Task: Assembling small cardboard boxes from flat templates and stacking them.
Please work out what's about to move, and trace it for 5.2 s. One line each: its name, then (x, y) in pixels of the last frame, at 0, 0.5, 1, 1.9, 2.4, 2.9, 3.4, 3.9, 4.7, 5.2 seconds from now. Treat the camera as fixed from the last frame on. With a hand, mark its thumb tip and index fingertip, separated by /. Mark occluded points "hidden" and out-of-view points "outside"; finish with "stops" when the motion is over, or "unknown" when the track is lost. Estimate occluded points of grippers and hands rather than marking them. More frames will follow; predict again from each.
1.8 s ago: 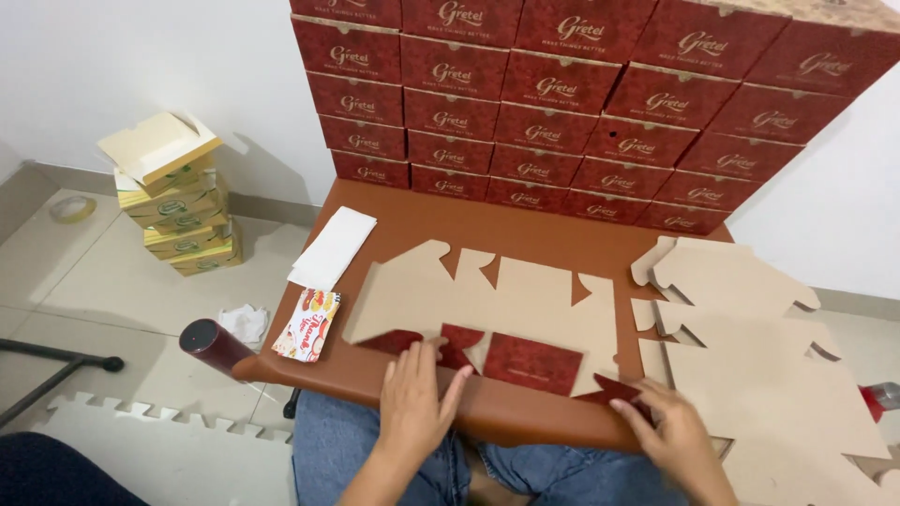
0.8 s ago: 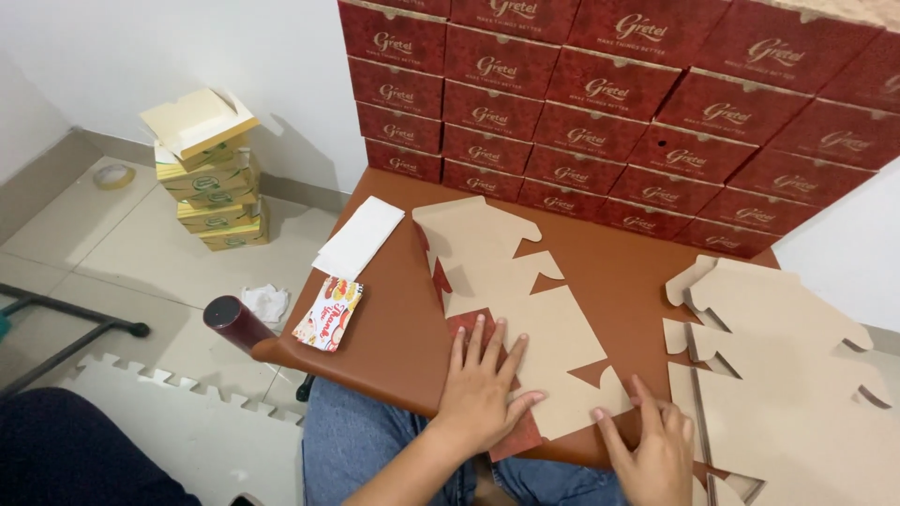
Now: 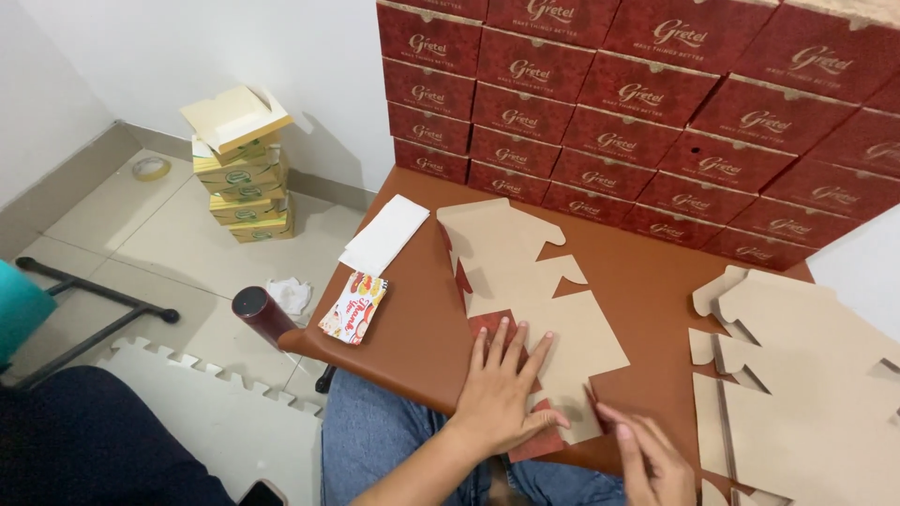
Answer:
red and tan cardboard box: (529, 329) (530, 331) (526, 332) (521, 330) (515, 329) (515, 323) (508, 324) (506, 321) (502, 316) (521, 327)
left hand: (573, 421)/(548, 335) (571, 424)/(544, 337) (568, 425)/(542, 339) (565, 423)/(537, 333) (570, 429)/(535, 331) (569, 424)/(531, 341) (567, 422)/(531, 337) (566, 422)/(528, 336) (563, 421)/(531, 337) (528, 366)/(545, 336)
right hand: (622, 435)/(602, 414) (602, 410)/(624, 377) (604, 376)/(633, 348) (605, 345)/(615, 339) (579, 368)/(564, 354) (560, 305)/(588, 283) (549, 309)/(536, 275) (530, 273)/(534, 241) (514, 246)/(500, 216) (611, 475)/(625, 448)

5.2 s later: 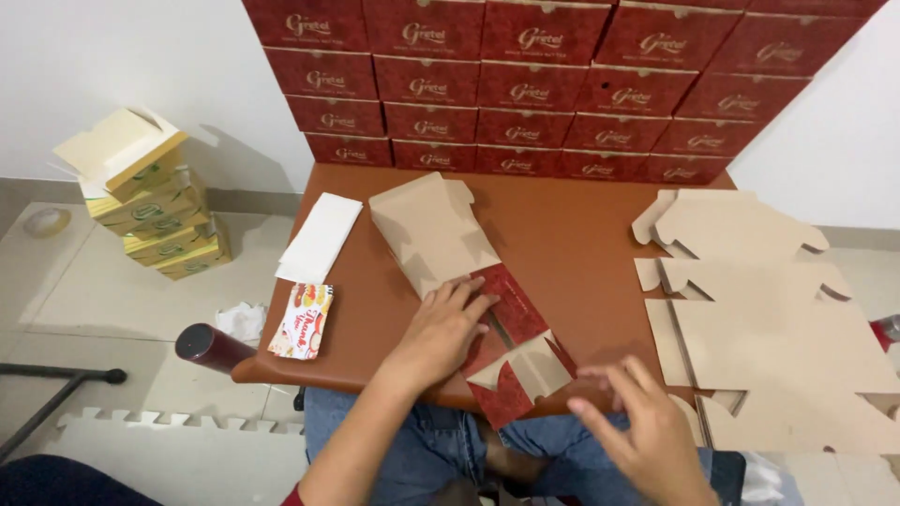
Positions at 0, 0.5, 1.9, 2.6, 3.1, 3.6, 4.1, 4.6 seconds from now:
red and tan cardboard box: (467, 292) (485, 296) (503, 296) (543, 314) (526, 308) (529, 304) (525, 310) (510, 310)
left hand: (482, 328)/(492, 295) (468, 314)/(486, 312) (544, 367)/(556, 366) (530, 448)/(522, 434) (490, 403)/(489, 399) (507, 390)/(507, 373) (504, 386)/(506, 374) (521, 393)/(521, 376)
right hand: (573, 406)/(582, 378) (487, 426)/(526, 391) (627, 345)/(595, 333) (560, 425)/(536, 404) (537, 372)/(539, 369) (606, 351)/(603, 311) (576, 372)/(564, 365) (551, 376)/(530, 360)

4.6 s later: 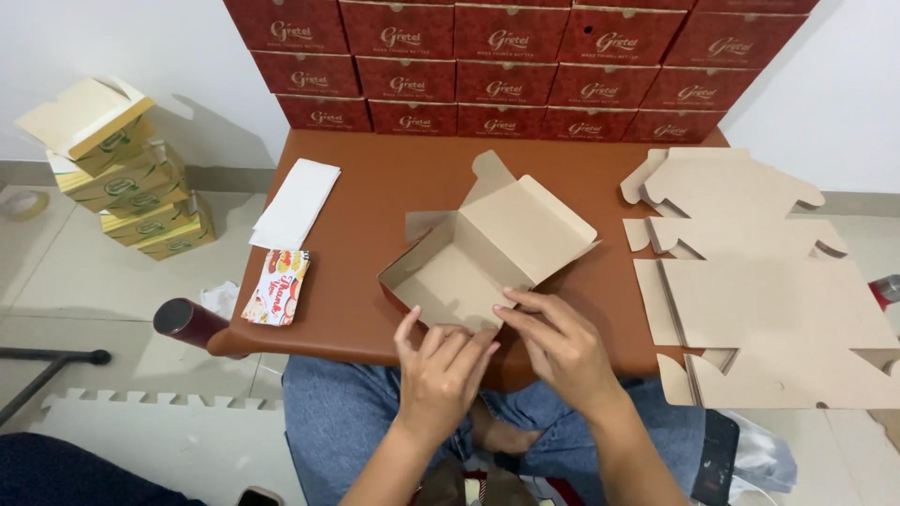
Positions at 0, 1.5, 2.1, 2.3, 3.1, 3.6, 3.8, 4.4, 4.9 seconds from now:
red and tan cardboard box: (481, 264) (508, 272) (502, 272) (502, 265) (509, 245) stops
white paper napkin: (295, 204) (295, 204) (295, 204) (295, 204) (285, 197) (267, 191) (283, 252) (512, 252) (513, 265)
left hand: (491, 343)/(490, 327) (460, 306)/(460, 304) (497, 375)/(485, 337) (458, 341)/(460, 325) (297, 287)/(282, 266) (315, 290)/(269, 257) (304, 296)/(231, 261) (478, 243)/(491, 224) (479, 239)/(489, 244)
right hand: (521, 327)/(499, 310) (535, 346)/(525, 323) (525, 354)/(522, 317) (559, 348)/(554, 316) (291, 231)/(282, 220) (290, 198)/(283, 197) (325, 252)/(325, 247) (551, 262)/(546, 264) (542, 245)/(538, 253)

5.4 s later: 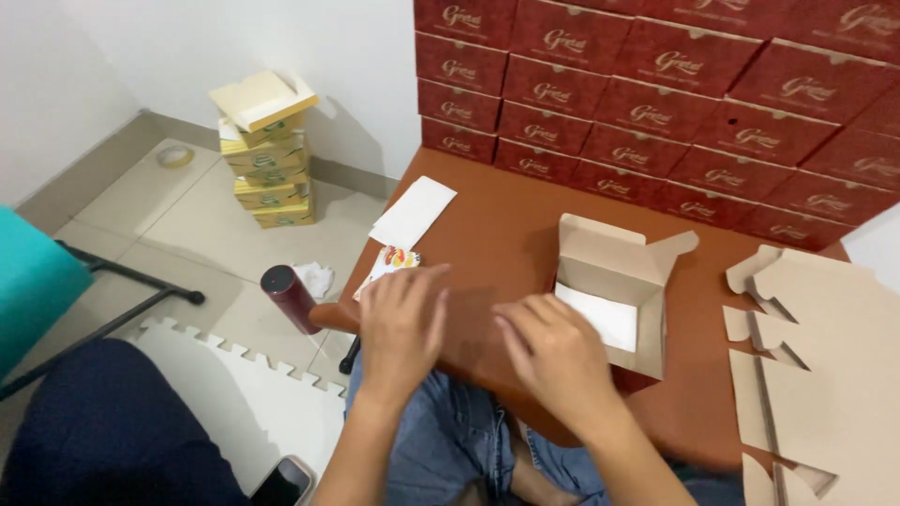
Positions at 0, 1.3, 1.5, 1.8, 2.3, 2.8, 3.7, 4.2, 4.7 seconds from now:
red and tan cardboard box: (613, 302) (613, 302) (613, 302) (613, 302) (613, 302) (612, 299) (619, 326) (618, 318) (623, 316)
colorful thank-you card: (390, 268) (408, 319) (522, 322) (620, 322) (607, 339) (606, 339) (606, 339) (606, 339) hidden
left hand: (441, 297)/(443, 269) (385, 321)/(393, 306) (478, 322)/(491, 306) (575, 328)/(578, 325) (563, 331)/(563, 324) (603, 220)/(593, 181) (563, 286)/(575, 254) (563, 309)/(579, 268) (557, 328)/(576, 305)
right hand: (508, 322)/(499, 311) (443, 348)/(425, 330) (565, 344)/(559, 317) (657, 332)/(653, 337) (637, 341)/(632, 345) (702, 250)/(708, 222) (691, 344)/(707, 307) (684, 355)/(685, 304) (699, 373)/(687, 341)

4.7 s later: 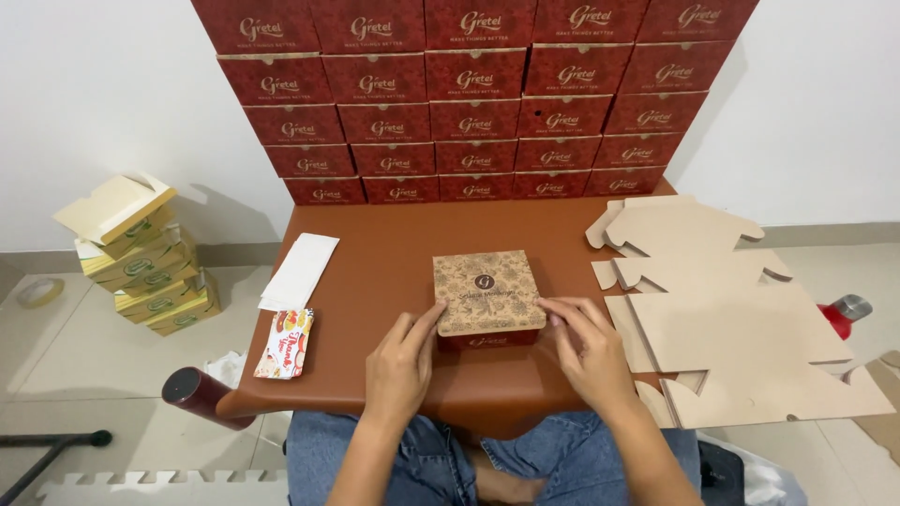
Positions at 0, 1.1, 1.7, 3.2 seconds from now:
red and tan cardboard box: (487, 298) (483, 291) (482, 288) (330, 86)
left hand: (432, 329)/(440, 304) (456, 328)/(447, 327) (457, 325)/(448, 323) (262, 118)/(262, 94)
right hand: (559, 324)/(540, 300) (544, 315)/(536, 308) (543, 315)/(535, 308) (403, 124)/(391, 98)

